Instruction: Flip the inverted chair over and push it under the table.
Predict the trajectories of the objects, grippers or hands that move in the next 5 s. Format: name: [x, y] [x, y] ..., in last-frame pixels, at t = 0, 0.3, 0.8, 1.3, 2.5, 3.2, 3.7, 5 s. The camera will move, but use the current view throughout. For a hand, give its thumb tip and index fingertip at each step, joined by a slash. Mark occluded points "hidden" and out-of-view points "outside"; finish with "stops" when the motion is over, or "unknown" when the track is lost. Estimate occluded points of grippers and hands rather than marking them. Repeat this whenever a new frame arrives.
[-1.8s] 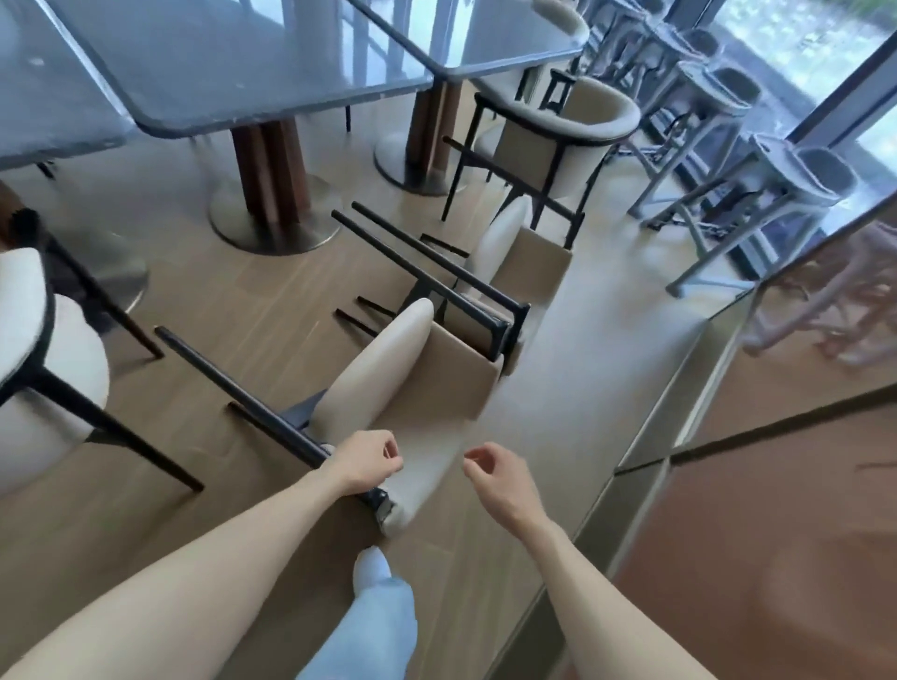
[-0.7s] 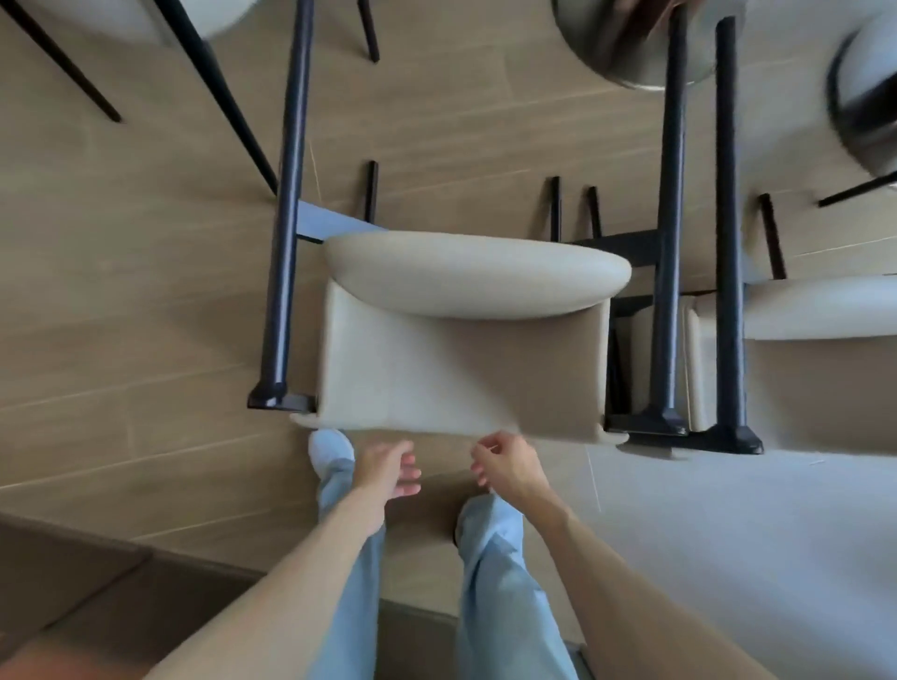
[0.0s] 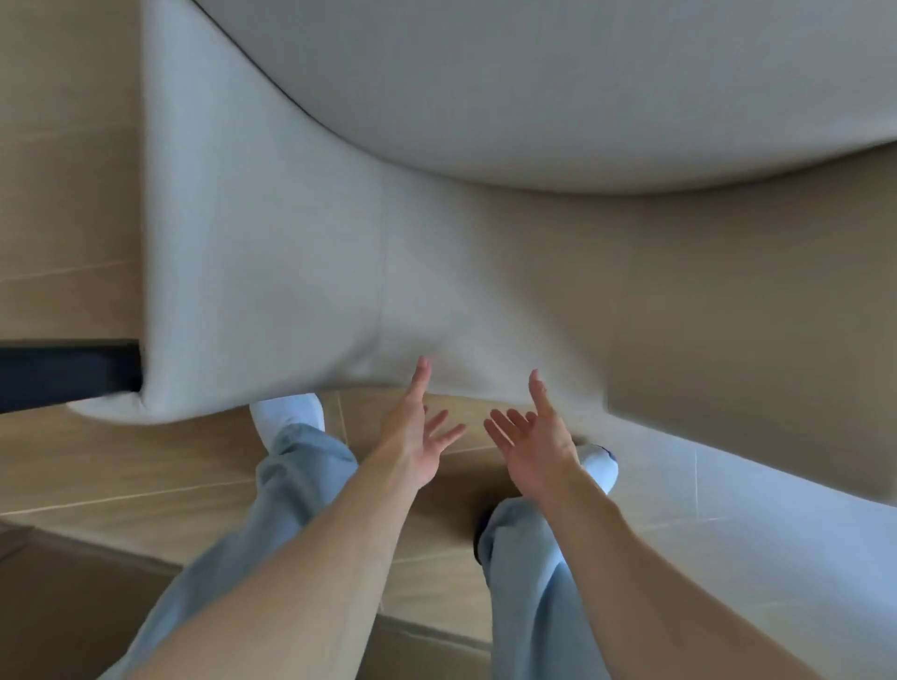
beige armchair with black frame: [505, 196] [505, 196] [514, 201] [548, 135] hidden hidden hidden outside
left hand: [435, 355]/[423, 381] [439, 347]/[433, 365] [431, 347]/[422, 354] [418, 356]/[415, 355] unknown
right hand: [527, 373]/[527, 409] [538, 361]/[518, 385] [539, 359]/[523, 363] [552, 369]/[538, 383] unknown

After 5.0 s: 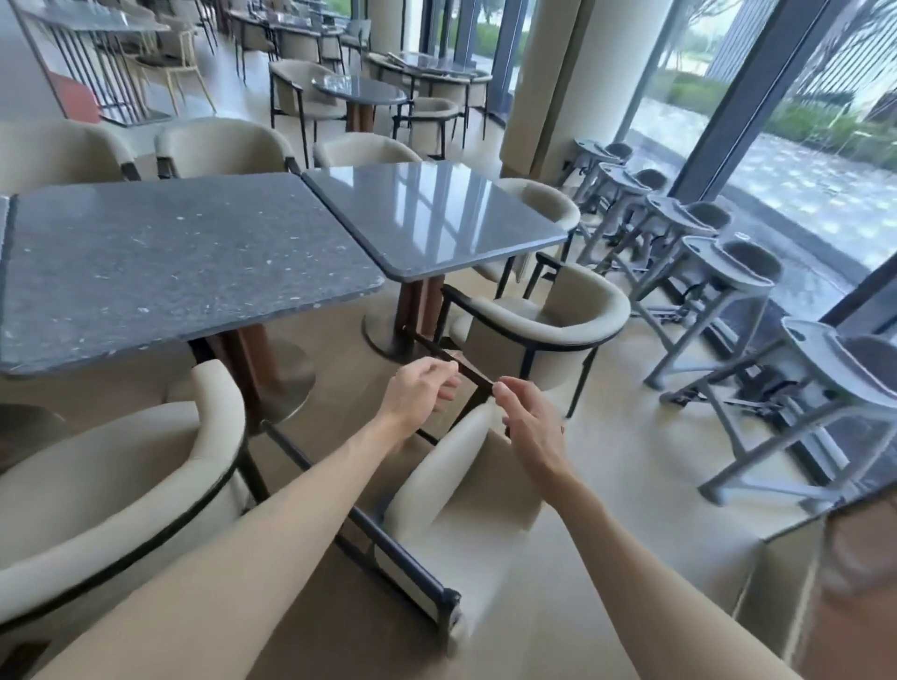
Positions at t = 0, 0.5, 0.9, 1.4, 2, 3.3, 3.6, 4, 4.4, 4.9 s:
beige armchair with black frame: [455, 512] [455, 512] [455, 512] [455, 512] [455, 512] [509, 492] [508, 466] [470, 427] [450, 401] [429, 385]
left hand: [450, 364]/[458, 377] [491, 385]/[496, 392] [534, 385]/[538, 388] [530, 500]/[535, 500] [502, 559]/[508, 575] [526, 578]/[531, 595] [505, 554]/[503, 600] [469, 499]/[462, 548] [433, 461]/[399, 504] [444, 419]/[431, 432]
right hand: [498, 385]/[495, 383] [616, 399]/[619, 402] [611, 375]/[611, 379] [557, 455]/[553, 457] [517, 556]/[525, 561] [557, 530]/[572, 546] [549, 509]/[565, 523] [543, 468]/[533, 451] [498, 473]/[470, 440] [473, 449]/[448, 419]

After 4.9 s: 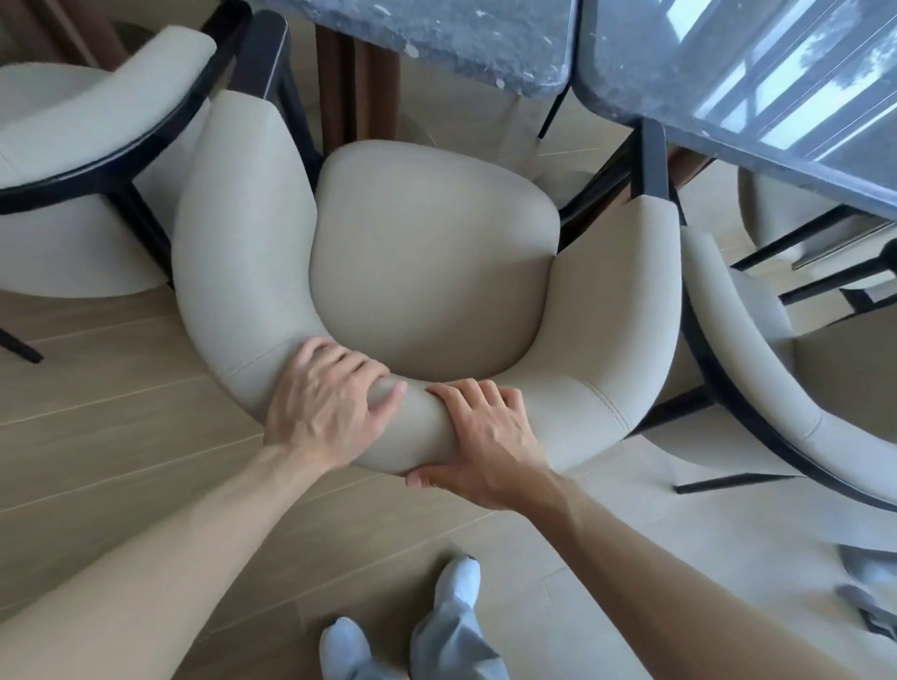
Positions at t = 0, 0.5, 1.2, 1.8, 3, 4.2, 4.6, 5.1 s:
beige armchair with black frame: [428, 301] [428, 299] [422, 288] [432, 261] [443, 291] stops
left hand: [401, 385]/[378, 382] [325, 476]/[381, 387] [343, 436]/[394, 362] [369, 355]/[405, 286] [401, 306]/[431, 178] [463, 122]/[443, 112] unknown
right hand: [402, 481]/[428, 385] [450, 477]/[427, 386] [432, 469]/[417, 376] [447, 376]/[435, 301] [446, 341]/[487, 230] [509, 130]/[531, 139] unknown

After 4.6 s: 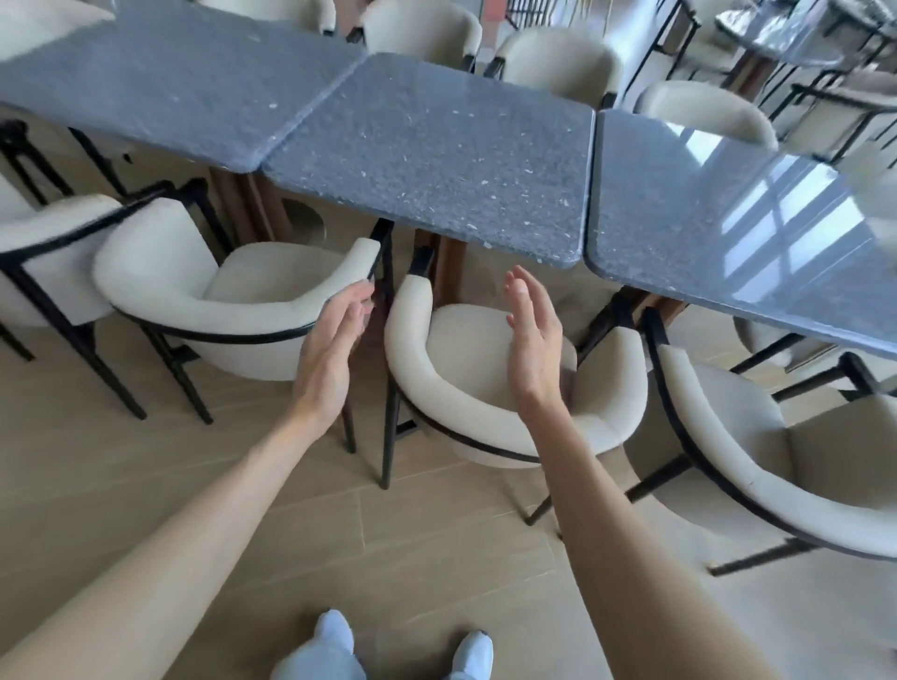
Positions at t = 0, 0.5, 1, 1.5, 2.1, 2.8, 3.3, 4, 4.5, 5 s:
beige armchair with black frame: [245, 294] [245, 294] [245, 294] [266, 311] [270, 311] [275, 326] [298, 327] stops
left hand: [360, 305]/[373, 287] [50, 200]/[95, 190] [25, 174]/[69, 182] [120, 318]/[159, 276] [126, 327]/[166, 292] [125, 346]/[170, 307] [32, 151]/[75, 164] outside outside outside
right hand: [515, 284]/[511, 270] [208, 212]/[236, 208] [144, 201]/[175, 208] [184, 343]/[218, 299] [200, 341]/[217, 315] [182, 367]/[214, 327] [94, 173]/[127, 180] outside outside outside

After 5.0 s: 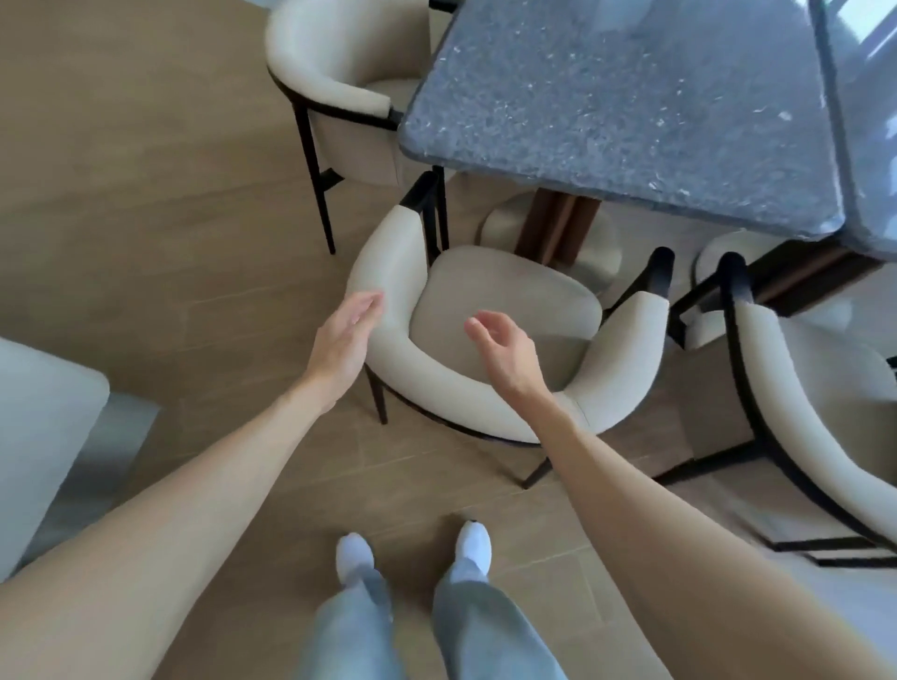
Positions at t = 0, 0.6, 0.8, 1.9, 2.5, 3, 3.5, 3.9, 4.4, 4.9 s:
beige armchair with black frame: [491, 344] [484, 347] [482, 348] [535, 332] stops
left hand: [382, 297]/[391, 294] [396, 404]/[433, 355] [391, 404]/[431, 360] [399, 125]/[430, 112] outside outside outside outside outside outside
right hand: [468, 321]/[475, 315] [494, 443]/[501, 398] [498, 439]/[505, 395] [541, 109]/[528, 98] outside outside outside outside outside outside

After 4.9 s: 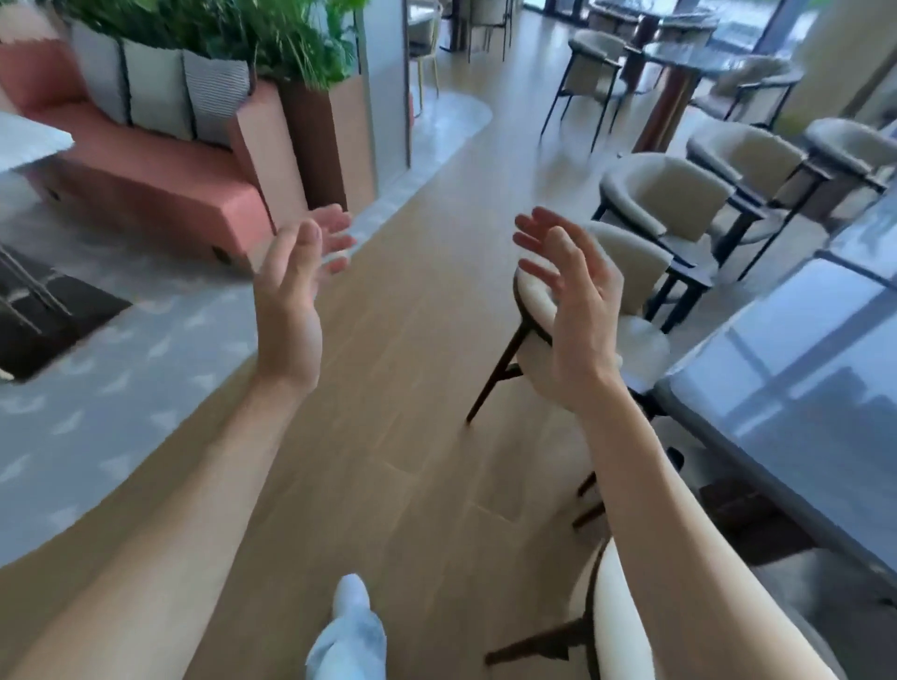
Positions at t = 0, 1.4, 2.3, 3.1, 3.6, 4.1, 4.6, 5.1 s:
beige armchair with black frame: [610, 315] [610, 315] [583, 299] [581, 282] stops
left hand: [312, 220]/[347, 213] [594, 169]/[604, 173] [550, 239]/[569, 255] [575, 225]/[584, 239] [573, 225]/[586, 241] [641, 67]/[649, 76] outside outside/[647, 5]
right hand: [554, 231]/[534, 217] [585, 216]/[593, 224] [518, 262]/[547, 275] [531, 239]/[552, 250] [532, 238]/[554, 251] [631, 75]/[643, 85] outside [641, 8]/[649, 7]

